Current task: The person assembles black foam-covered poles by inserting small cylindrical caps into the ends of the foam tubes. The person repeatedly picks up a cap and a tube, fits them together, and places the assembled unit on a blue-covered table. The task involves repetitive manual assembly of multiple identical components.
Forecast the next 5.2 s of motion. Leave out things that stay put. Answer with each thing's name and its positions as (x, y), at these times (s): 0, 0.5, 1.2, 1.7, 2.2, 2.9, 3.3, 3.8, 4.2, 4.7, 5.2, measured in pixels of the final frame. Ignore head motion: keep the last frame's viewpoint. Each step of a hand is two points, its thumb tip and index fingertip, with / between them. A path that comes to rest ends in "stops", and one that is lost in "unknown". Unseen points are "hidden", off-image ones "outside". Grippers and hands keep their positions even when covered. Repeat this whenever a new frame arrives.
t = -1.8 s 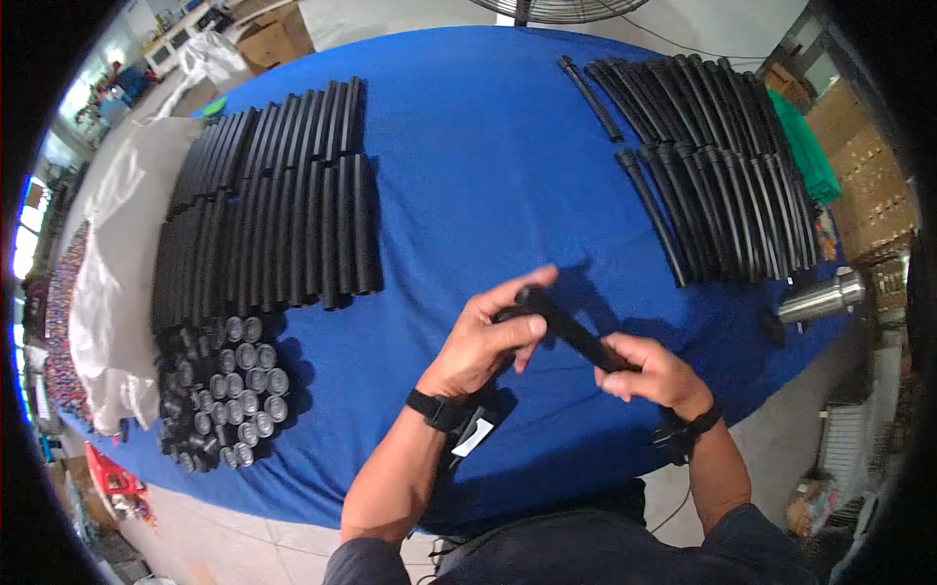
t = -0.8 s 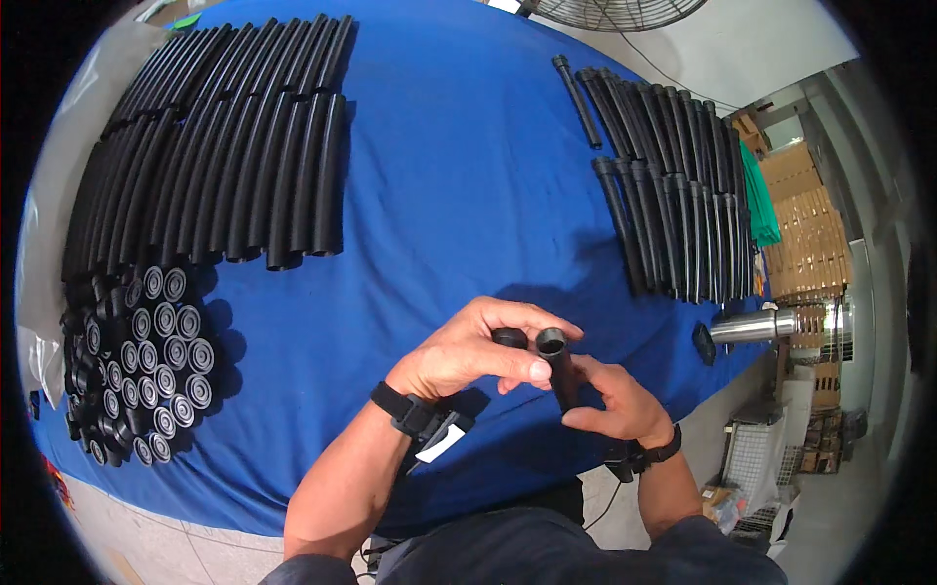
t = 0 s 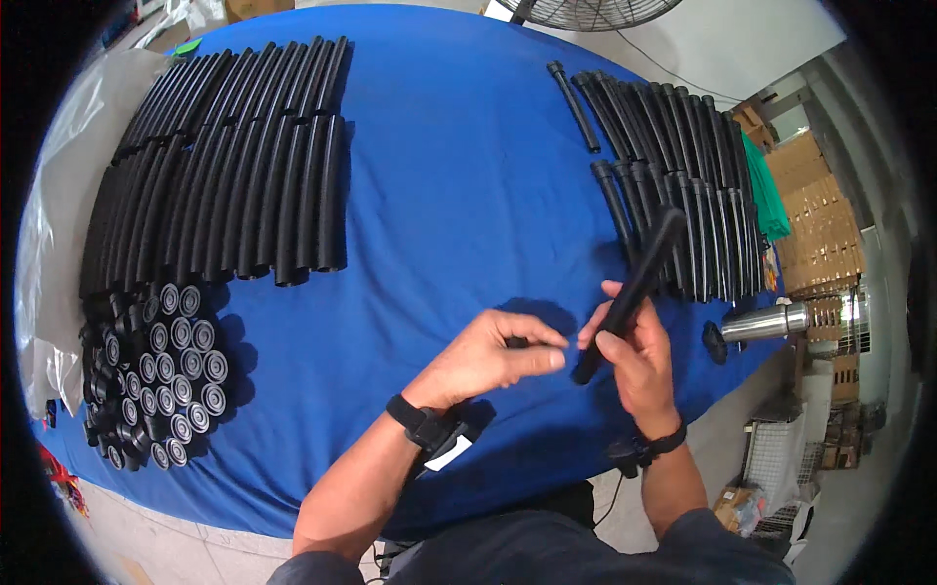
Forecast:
black foam tube: (627, 298) (576, 376) (576, 374) (567, 332) (562, 334) (522, 347) (491, 345) (485, 342) (509, 337) (490, 352) (483, 348)
black round end cap: (517, 342) (511, 355) (510, 356) (494, 305) (468, 265) (464, 263) (444, 260) (445, 264) (457, 267) (440, 277) (431, 278)
left hand: (555, 356)/(559, 343) (541, 385)/(570, 342) (542, 392)/(570, 349) (487, 290)/(507, 263) (439, 221)/(483, 241) (435, 220)/(480, 239) (413, 217)/(455, 244) (427, 220)/(453, 252) (398, 214)/(464, 228) (403, 223)/(452, 257) (399, 227)/(440, 261)
right hand: (597, 337)/(601, 298) (576, 407)/(577, 372) (577, 407)/(579, 340) (572, 385)/(579, 359) (572, 380)/(571, 361) (550, 393)/(530, 370) (521, 388)/(498, 364) (507, 395)/(500, 354) (530, 393)/(535, 348) (507, 417)/(507, 358) (505, 414)/(512, 352)

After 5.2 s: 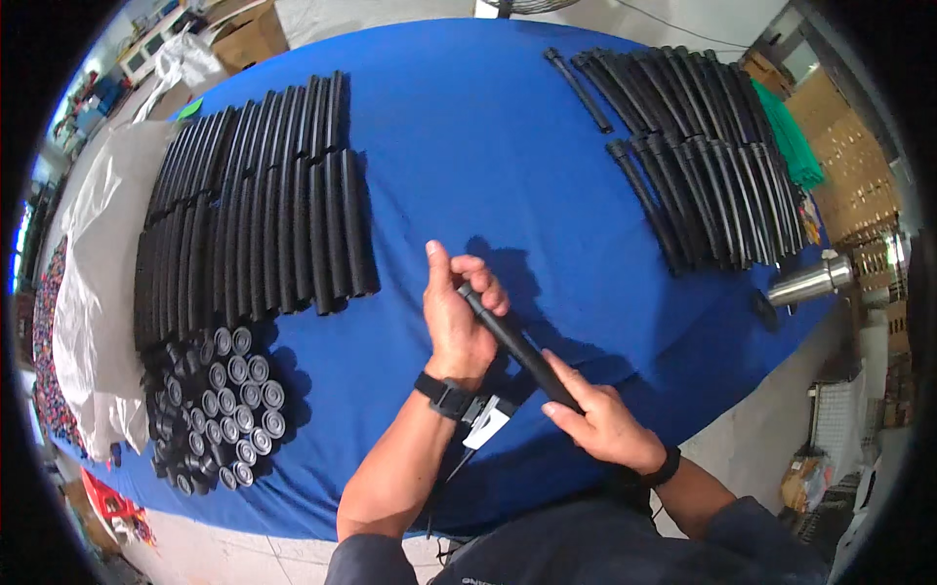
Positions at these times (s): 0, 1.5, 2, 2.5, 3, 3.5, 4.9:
black foam tube: (520, 348) (570, 349) (581, 352) (576, 345) (586, 349) (580, 339) (558, 323)
black round end cap: (463, 288) (506, 271) (512, 270) (507, 267) stops
left hand: (425, 244)/(468, 270) (543, 257)/(538, 269) (545, 260)/(541, 269) (543, 255)/(535, 260) (545, 260)/(539, 263) (549, 259)/(542, 258) (542, 274)/(520, 241)
right hand: (549, 409)/(551, 348) (609, 383)/(590, 361) (614, 398)/(583, 383) (600, 388)/(590, 366) (631, 369)/(596, 393) (625, 365)/(599, 365) (591, 375)/(589, 375)

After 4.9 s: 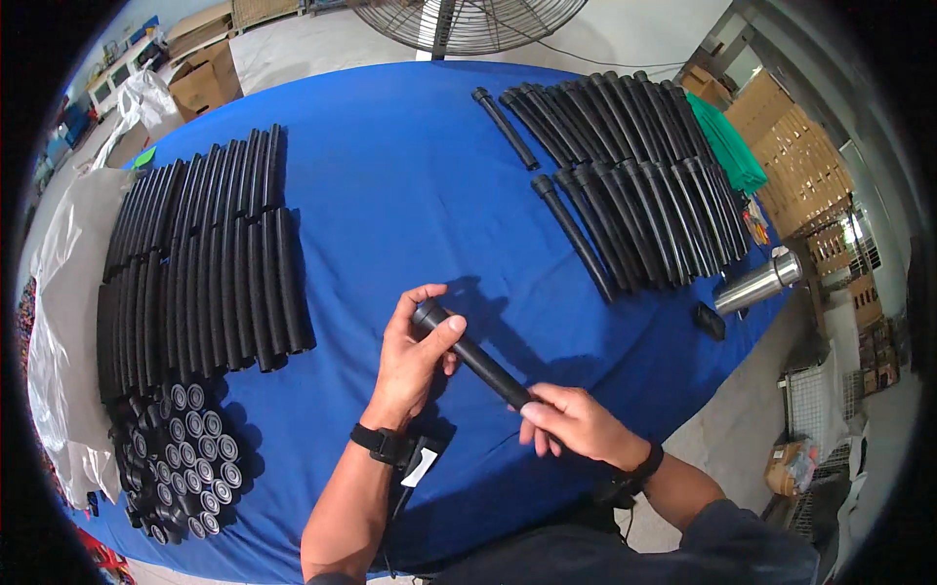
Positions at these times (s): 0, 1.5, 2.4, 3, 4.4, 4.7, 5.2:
black foam tube: (486, 366) (533, 130) (531, 120) hidden hidden hidden hidden
black round end cap: (429, 316) (503, 94) hidden hidden hidden hidden hidden
black foam tube: (288, 279) (288, 279) (288, 279) (288, 279) (323, 269) (306, 282) (307, 292)
left hand: (464, 321)/(444, 290) (472, 327)/(476, 307) (481, 316)/(485, 305) (469, 312)/(476, 304) (341, 323)/(330, 312) (321, 327)/(307, 320) (236, 166)/(227, 192)
right hand: (525, 411)/(524, 411) (529, 140)/(544, 138) (524, 152)/(526, 136) (534, 263)/(505, 257) (510, 291)/(487, 290) (507, 293)/(485, 295) (502, 297)/(480, 300)

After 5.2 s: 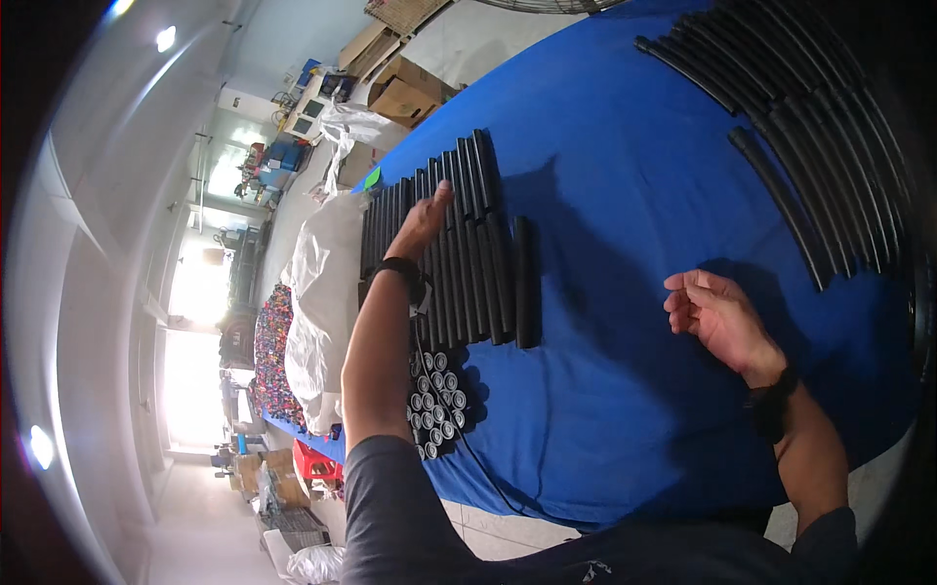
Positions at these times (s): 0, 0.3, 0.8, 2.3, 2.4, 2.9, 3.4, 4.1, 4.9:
left hand: (445, 184)/(450, 199) (457, 182)/(460, 206) (461, 174)/(462, 192) (478, 279)/(454, 256) (477, 279)/(455, 257) (475, 268)/(456, 247) (525, 263)/(509, 233) (417, 200)/(426, 221) (397, 236)/(403, 233)

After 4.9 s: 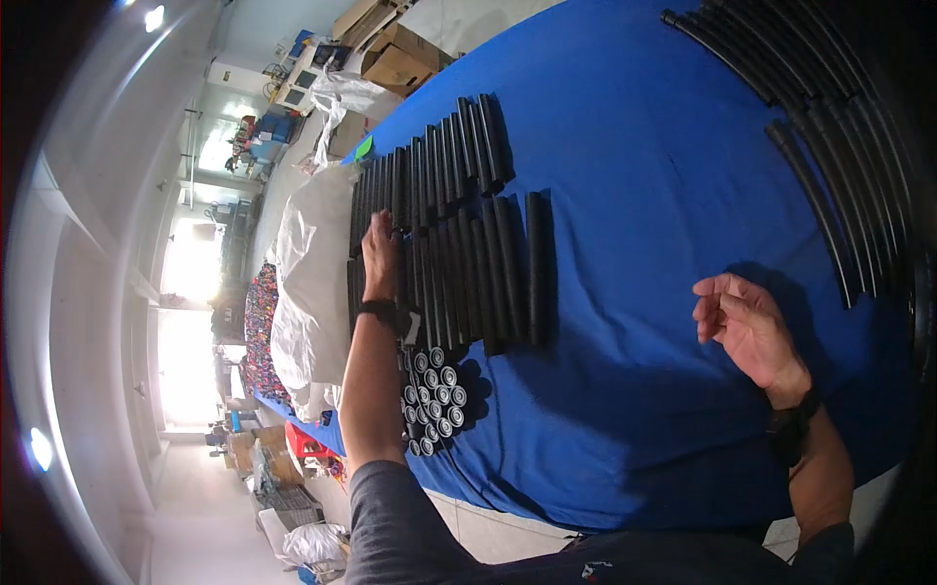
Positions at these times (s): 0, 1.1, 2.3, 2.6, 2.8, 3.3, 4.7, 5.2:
bunch of black foam tubes: (455, 154) (489, 130) (549, 103) (570, 100) (592, 107) (648, 140) (647, 272) (615, 282)
left hand: (389, 212)/(396, 208) (467, 161)/(446, 154) (507, 109)/(493, 107) (536, 104)/(516, 91) (550, 106)/(539, 84) (605, 129)/(613, 93) (639, 226)/(649, 164) (623, 227)/(635, 174)
right hand: (726, 293)/(703, 290) (725, 295)/(701, 292) (597, 118)/(607, 112) (600, 130)/(611, 123) (605, 148)/(619, 150) (661, 144)/(656, 181) (670, 336)/(675, 261) (634, 341)/(642, 269)

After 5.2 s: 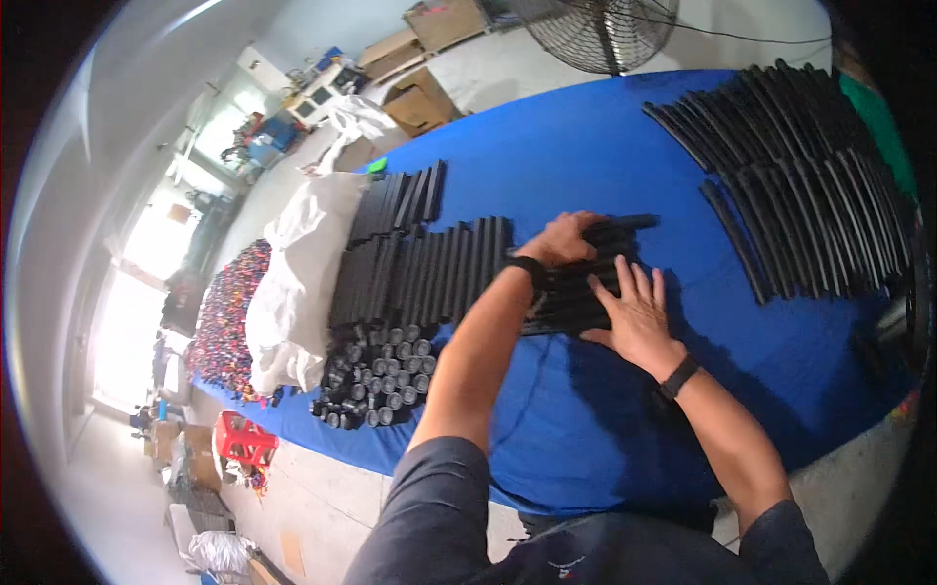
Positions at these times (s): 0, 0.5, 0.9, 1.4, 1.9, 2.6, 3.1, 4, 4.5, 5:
black foam tube: hidden hidden hidden hidden (601, 330) (595, 324) (601, 321) (579, 317) (580, 352) (706, 351)
black round end cap: hidden hidden hidden hidden hidden hidden hidden hidden (435, 357) (615, 327)
left hand: (592, 250)/(606, 215) (589, 260)/(600, 221) (596, 262)/(612, 222) (585, 251)/(568, 202) (599, 354)/(606, 310) (586, 341)/(589, 299) (593, 329)/(600, 290) (372, 351)/(363, 330) (414, 357)/(434, 346) (608, 308)/(628, 304)
right hand: (592, 331)/(603, 275) (605, 343)/(616, 277) (601, 344)/(617, 278) (626, 308)/(647, 245) (616, 242)/(616, 223) (662, 244)/(650, 233) (661, 259)/(653, 244) (608, 352)/(601, 312) (604, 363)/(601, 340) (705, 391)/(723, 362)

